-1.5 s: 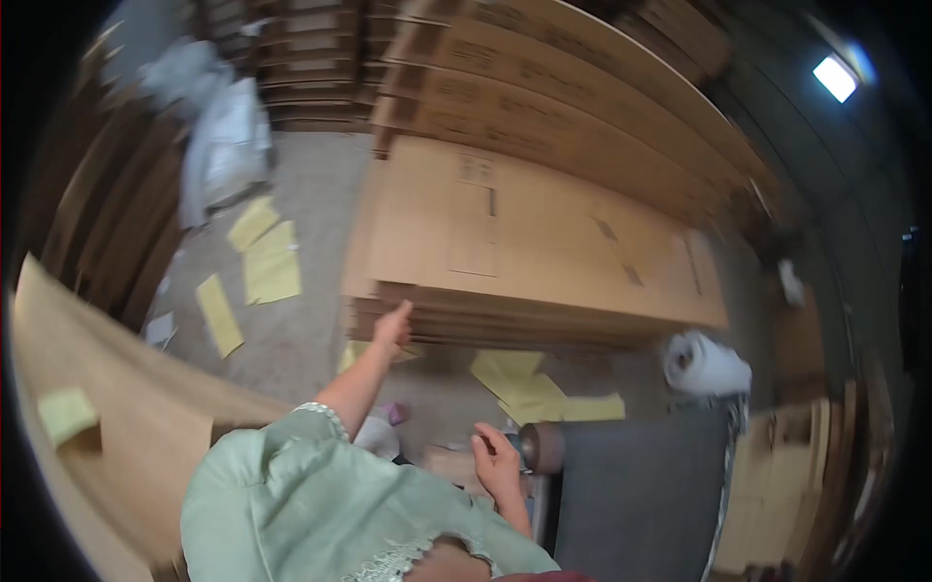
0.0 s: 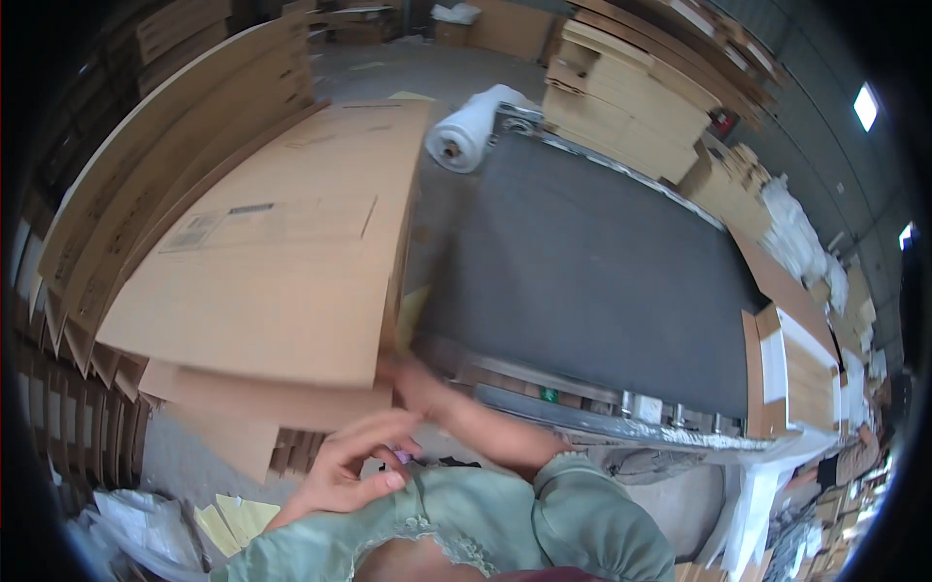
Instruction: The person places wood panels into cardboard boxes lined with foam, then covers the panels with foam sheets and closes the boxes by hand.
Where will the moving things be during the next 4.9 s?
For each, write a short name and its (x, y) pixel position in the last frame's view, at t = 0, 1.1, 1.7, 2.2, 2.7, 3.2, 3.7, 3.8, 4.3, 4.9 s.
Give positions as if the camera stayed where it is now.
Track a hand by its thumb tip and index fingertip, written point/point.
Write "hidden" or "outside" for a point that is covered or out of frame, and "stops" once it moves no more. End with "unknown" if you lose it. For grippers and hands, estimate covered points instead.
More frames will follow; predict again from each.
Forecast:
foam-lined cardboard box: (274, 247) (646, 255) (678, 339) (734, 359) (697, 350) stops
left hand: (405, 475)/(414, 434) (590, 291)/(574, 269) (687, 420)/(683, 411) (737, 286)/(750, 272) (661, 211)/(666, 193) (737, 315)/(732, 307) (777, 411)/(773, 405) (777, 434)/(775, 427) (777, 517)/(780, 515) (794, 530)/(795, 530)
right hand: (366, 362)/(357, 366) (717, 400)/(695, 398) (779, 417)/(774, 419) (778, 406)/(780, 402) (734, 446)/(749, 441) outside (729, 572)/(728, 572) (727, 568)/(725, 569) (727, 569)/(722, 572) outside

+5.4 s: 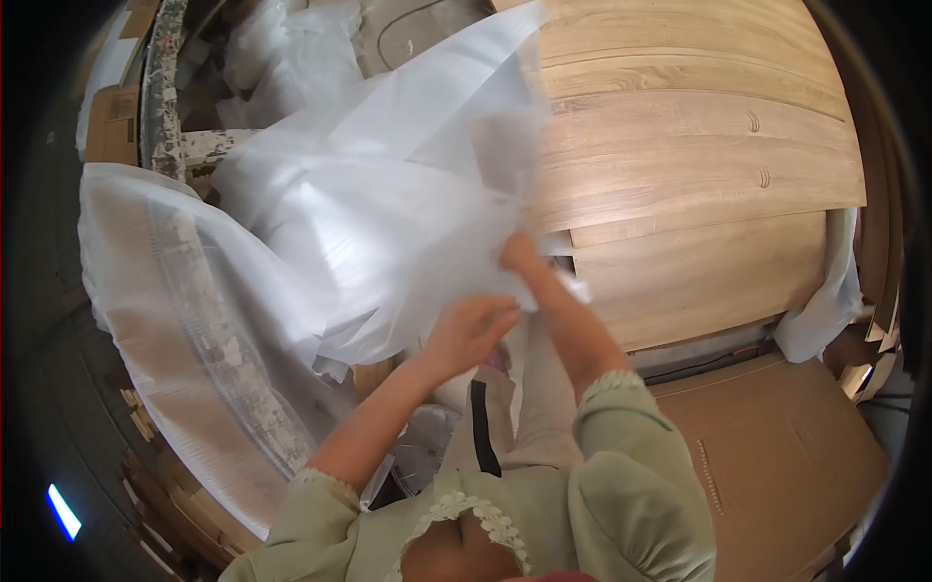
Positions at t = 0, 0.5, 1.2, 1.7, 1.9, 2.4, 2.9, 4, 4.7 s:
narrow wood panel with two holes: (699, 157) (634, 149) (694, 177) (581, 330) (443, 399) (317, 541) outside outside (356, 557)
white foam sheet: (400, 211) (409, 224) (430, 493) stops
left hand: (501, 320)/(503, 304) (396, 182)/(379, 173) (446, 305)/(445, 303) (384, 435)/(390, 403) (294, 553)/(288, 525) outside outside outside (378, 566)/(365, 566)
right hand: (479, 258)/(484, 237) (528, 236)/(536, 207) (631, 243)/(620, 241) (578, 387)/(550, 373) (662, 382)/(624, 348) (448, 368)/(444, 341) (298, 572)/(278, 541) outside outside

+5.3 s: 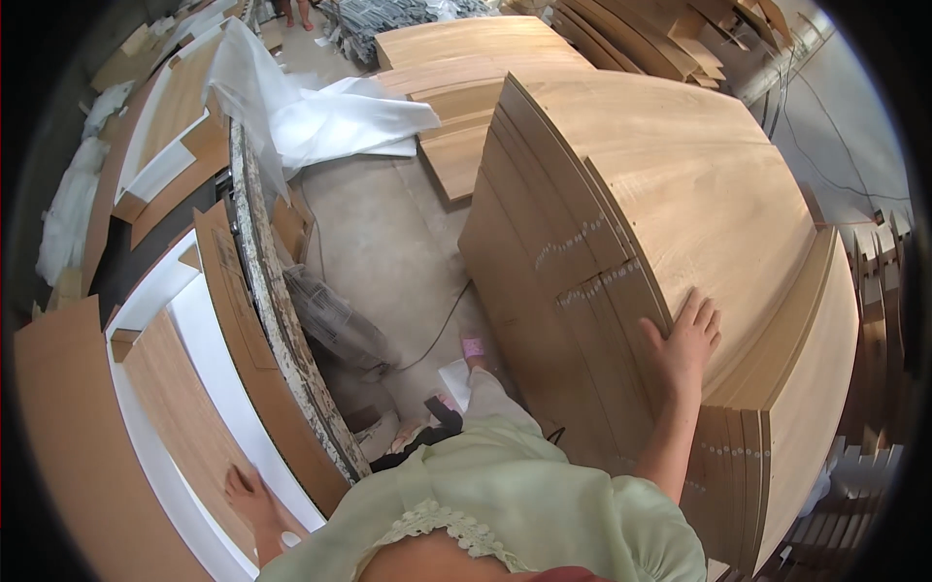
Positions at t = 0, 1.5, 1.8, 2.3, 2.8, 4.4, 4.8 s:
narrow wood panel with two holes: (201, 436) (192, 440) (192, 440) (192, 440) (192, 440) (192, 440) (244, 494)
wide wood panel: (670, 175) (618, 252) (430, 322) (306, 485) outside outside (166, 554)
left hand: (252, 473)/(223, 467) (365, 289)/(383, 278) (168, 390)/(201, 380) (190, 549)/(205, 542) outside outside outside
right hand: (647, 323)/(700, 290) (623, 403)/(601, 404) (682, 349)/(647, 321) (536, 379)/(504, 348) (338, 496)/(305, 482) outside/(220, 579) (185, 430)/(188, 420)

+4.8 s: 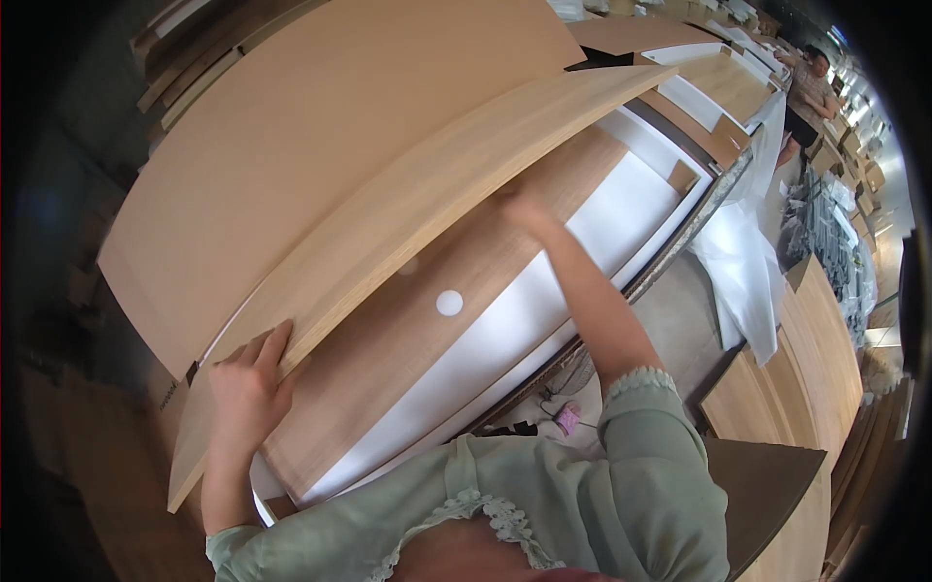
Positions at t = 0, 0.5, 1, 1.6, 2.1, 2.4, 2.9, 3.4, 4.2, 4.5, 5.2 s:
foam-lined cardboard box: (459, 306) (459, 306) (459, 306) (459, 306) (459, 306) (459, 306) (459, 306) (348, 336) (351, 323) (397, 292) (487, 270)
wide wood panel: (393, 226) (389, 223) (413, 251) (437, 285) (433, 280) (448, 280) (438, 272) (399, 281) (420, 270) (463, 247) (463, 247)
left hand: (291, 368)/(280, 329) (284, 363)/(276, 315) (335, 374)/(334, 333) (405, 387)/(406, 360) (422, 354)/(433, 316) (453, 342)/(465, 307) (332, 370)/(321, 363) (308, 465)/(270, 443) (301, 456)/(282, 428) (339, 382)/(321, 355) (448, 377)/(454, 339)
right hand: (487, 210)/(493, 210) (574, 191)/(579, 199) (635, 168)/(601, 173) (598, 236)/(600, 230) (612, 200)/(615, 202) (621, 204)/(622, 200) (557, 223)/(564, 228) (300, 448)/(287, 446) (339, 412)/(324, 405) (381, 333)/(363, 312) (552, 319)/(555, 311)

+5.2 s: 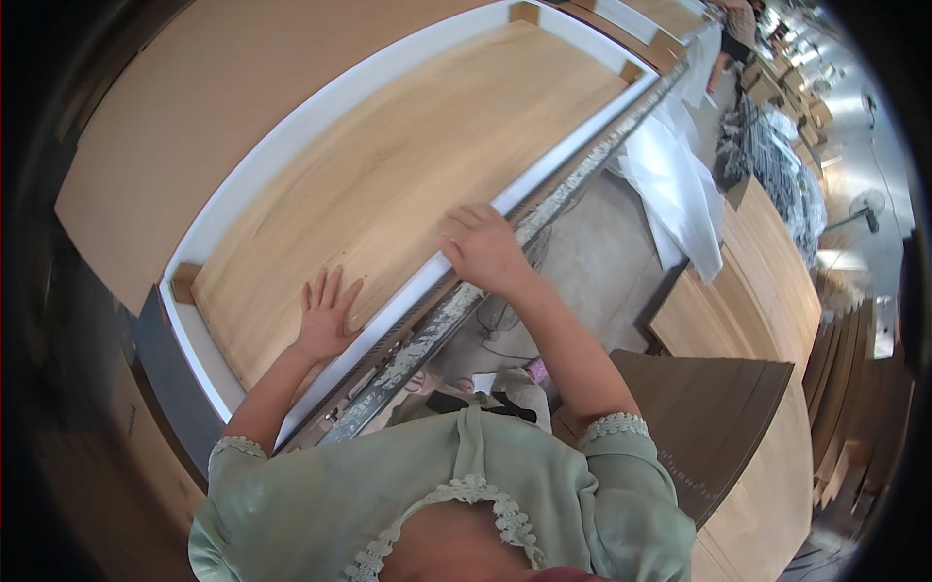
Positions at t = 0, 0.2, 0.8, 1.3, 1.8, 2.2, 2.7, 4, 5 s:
foam-lined cardboard box: (386, 204) (397, 172) (459, 120) (527, 97) stops
white foam sheet: (673, 189) (673, 189) (673, 189) (673, 189) (662, 150) (647, 154) (630, 160) (678, 155) (764, 133)
left hand: (363, 322)/(360, 281) (404, 271)/(409, 232) (461, 145)/(452, 143) (682, 197)/(676, 197) (656, 173)/(649, 175) (649, 180)/(643, 173) (638, 183)/(634, 180) (673, 184)/(665, 183) (747, 134)/(749, 120)
right hand: (449, 240)/(453, 231) (529, 253)/(534, 231) (636, 333)/(633, 332) (686, 256)/(684, 258) (687, 177)/(688, 175) (683, 179)/(685, 181) (666, 178)/(663, 169) (700, 182)/(699, 186) (777, 150)/(774, 145)

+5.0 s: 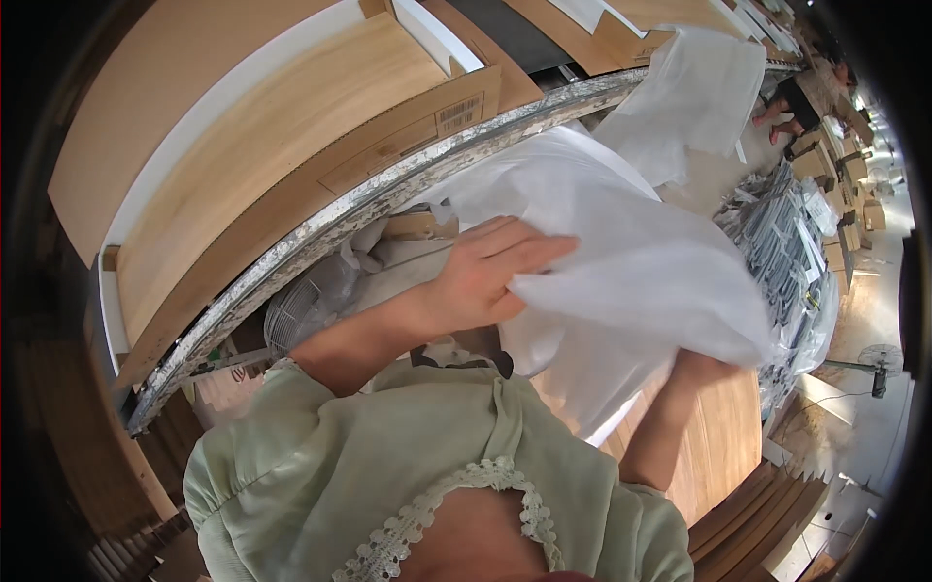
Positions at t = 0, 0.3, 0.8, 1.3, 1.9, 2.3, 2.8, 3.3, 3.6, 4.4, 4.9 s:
white foam sheet: (626, 284) (495, 312) (457, 328) (335, 353) (278, 264) (266, 319) (138, 244) (219, 184) (215, 161) (214, 215) (338, 102)
left hand: (530, 284)/(552, 251) (397, 365)/(398, 362) (327, 345)/(321, 337) (290, 387)/(268, 349) (191, 307)/(199, 282) (172, 412)/(173, 398) (75, 386)/(84, 384) (142, 278)/(136, 296) (140, 260)/(126, 276) (166, 291)/(163, 310) (245, 162)/(244, 140)
right hand: (687, 316)/(692, 301) (525, 347)/(522, 347) (540, 390)/(526, 343) (489, 368)/(490, 371) (551, 231)/(542, 100) (426, 232)/(411, 179) outside (419, 32)/(438, 29) (427, 26)/(446, 15) (440, 108)/(438, 85) (446, 63)/(455, 38)

